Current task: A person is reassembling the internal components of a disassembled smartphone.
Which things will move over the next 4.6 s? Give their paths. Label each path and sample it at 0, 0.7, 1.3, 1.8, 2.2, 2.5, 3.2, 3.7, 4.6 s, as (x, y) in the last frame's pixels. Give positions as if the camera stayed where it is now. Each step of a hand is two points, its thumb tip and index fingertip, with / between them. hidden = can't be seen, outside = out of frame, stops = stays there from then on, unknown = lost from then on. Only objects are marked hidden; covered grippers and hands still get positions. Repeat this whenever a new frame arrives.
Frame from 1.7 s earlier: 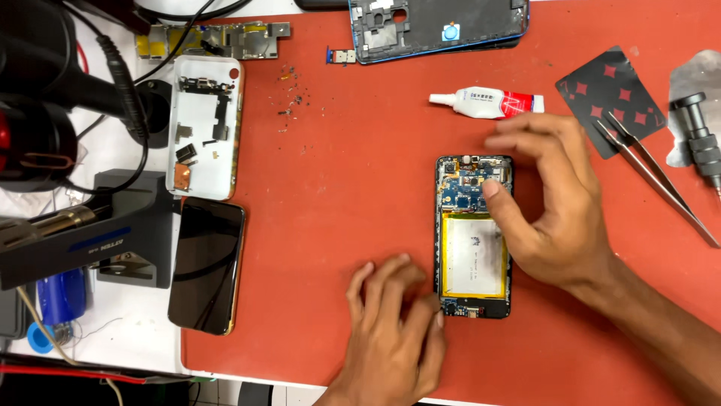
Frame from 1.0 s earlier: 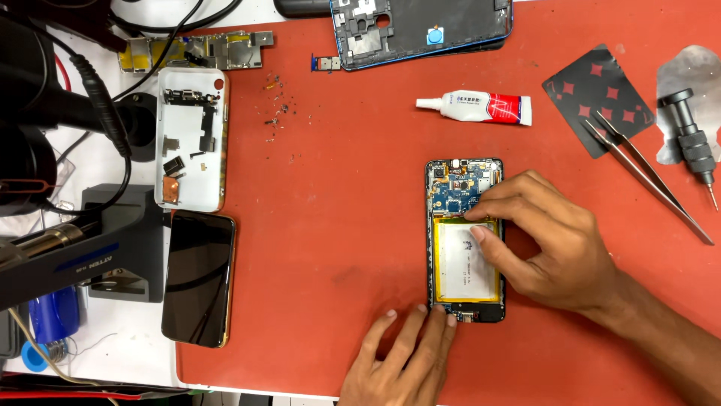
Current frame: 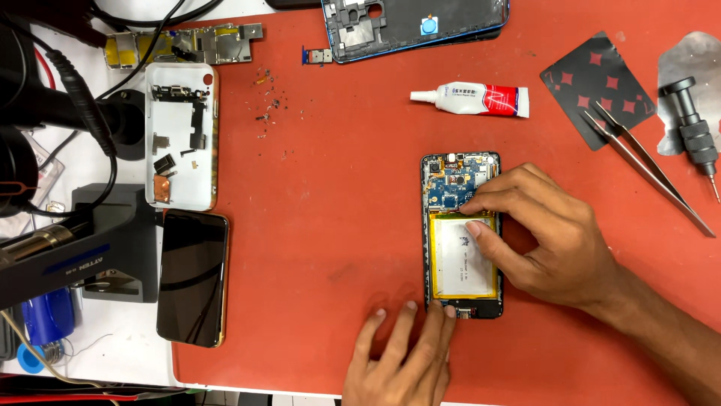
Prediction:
black phone midframe with blue rim: (415, 21) (415, 21) (415, 21) (415, 21) (415, 21) (415, 21) (415, 21) outside (512, 135)
left hand: (446, 346)/(452, 310) (458, 367)/(450, 317) (455, 357)/(453, 313) (456, 357)/(453, 314) (455, 355)/(454, 312) (457, 358)/(457, 312) (429, 271)/(426, 246) (332, 19)/outside (427, 45)/(433, 12)
right hand: (471, 222)/(467, 208) (468, 223)/(465, 207) (467, 225)/(465, 206) (466, 227)/(465, 206) (486, 203)/(486, 189) (490, 195)/(486, 177) (512, 158)/(507, 148) (493, 8)/(512, 1) (532, 131)/(468, 59)

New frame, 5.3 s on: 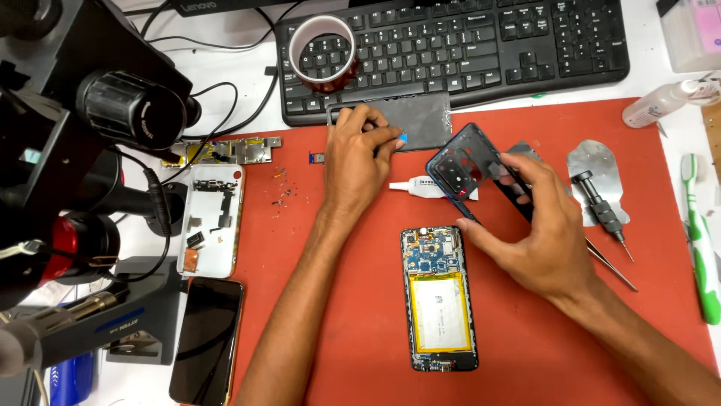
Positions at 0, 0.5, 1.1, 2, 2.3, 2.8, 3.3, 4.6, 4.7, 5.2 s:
black phone midframe with blue rim: (487, 189) (454, 225) (430, 272) (421, 271) (423, 263) (448, 293) (449, 291) (391, 306) (405, 297) (422, 302)
small blue fingerprint sensor: (403, 139) (398, 173) (402, 214) (408, 273) (409, 265) hidden hidden hidden hidden hidden
left hand: (401, 142)/(402, 132) (396, 175)/(408, 157) (394, 258)/(406, 242) (391, 272)/(409, 249) (379, 205)/(404, 240) (426, 271)/(434, 242) (428, 266)/(436, 243) (403, 270)/(411, 236) (412, 262)/(411, 233) (421, 271)/(423, 238)
right hand: (462, 224)/(504, 159) (440, 259)/(463, 197) (420, 309)/(432, 244) (418, 305)/(429, 250) (420, 297)/(431, 245) (449, 278)/(448, 234) (452, 266)/(459, 251) (443, 265)/(446, 271) (443, 272)/(446, 264) (442, 266)/(458, 271)

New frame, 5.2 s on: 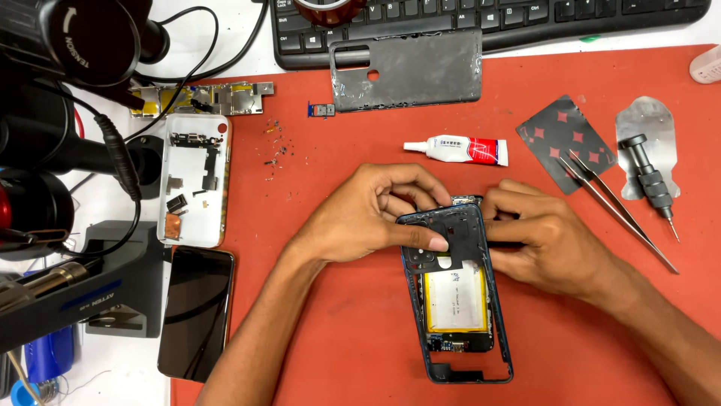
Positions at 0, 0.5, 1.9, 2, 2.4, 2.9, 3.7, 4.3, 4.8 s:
black phone midframe with blue rim: (455, 292) (454, 289) (454, 275) stops
left hand: (446, 248)/(447, 209) (448, 248)/(447, 209) (443, 259)/(455, 201) (443, 254)/(455, 203) (443, 250)/(461, 198) (450, 246)/(460, 204) (444, 248)/(450, 209) stops
right hand: (465, 241)/(483, 246) (464, 228)/(481, 242) (467, 226)/(471, 198) (465, 224)/(469, 194) (465, 267)/(460, 204) (467, 251)/(465, 201) (469, 251)/(456, 236) (467, 251)/(458, 240) (459, 256)/(459, 241)

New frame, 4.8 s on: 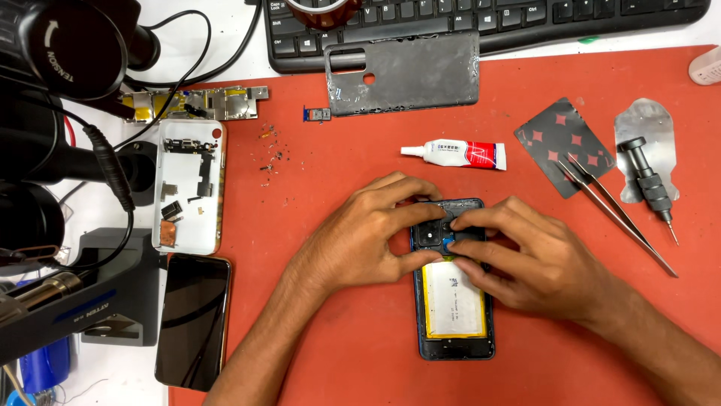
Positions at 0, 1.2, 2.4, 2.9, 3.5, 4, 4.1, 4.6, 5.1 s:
right hand: (456, 260)/(456, 246) (460, 260)/(458, 247) (482, 237)/(481, 181) (479, 239)/(471, 179) (483, 240)/(472, 181) (463, 281)/(461, 201) (462, 270)/(463, 201) (465, 256)/(463, 210) (464, 254)/(461, 212)

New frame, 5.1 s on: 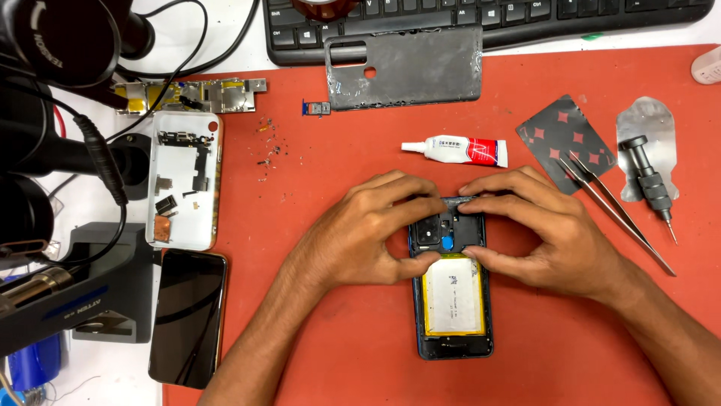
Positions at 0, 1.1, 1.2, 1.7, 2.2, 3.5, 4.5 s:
right hand: (464, 251)/(462, 208) (493, 312)/(493, 305) (490, 343)/(484, 344) (516, 347)/(501, 340) (497, 360)/(497, 347) (495, 364)/(491, 341) (480, 392)/(505, 398)

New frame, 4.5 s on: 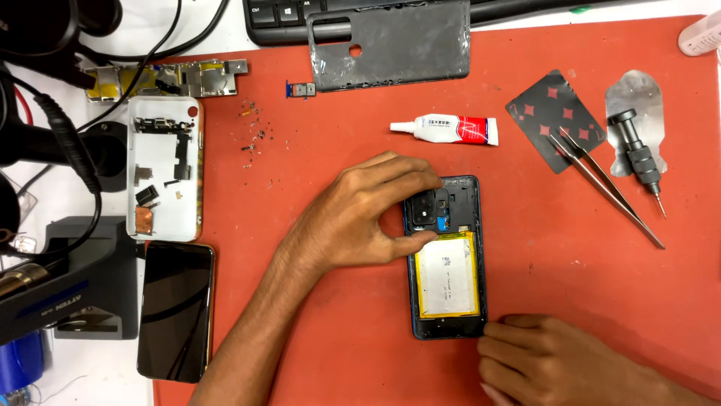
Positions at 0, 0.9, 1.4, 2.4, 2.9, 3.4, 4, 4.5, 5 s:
right hand: (477, 371)/(502, 376) (448, 247)/(452, 175) (451, 237)/(464, 169) (448, 237)/(452, 183) (453, 235)/(449, 192) (449, 234)/(452, 177) (456, 233)/(443, 221) stops

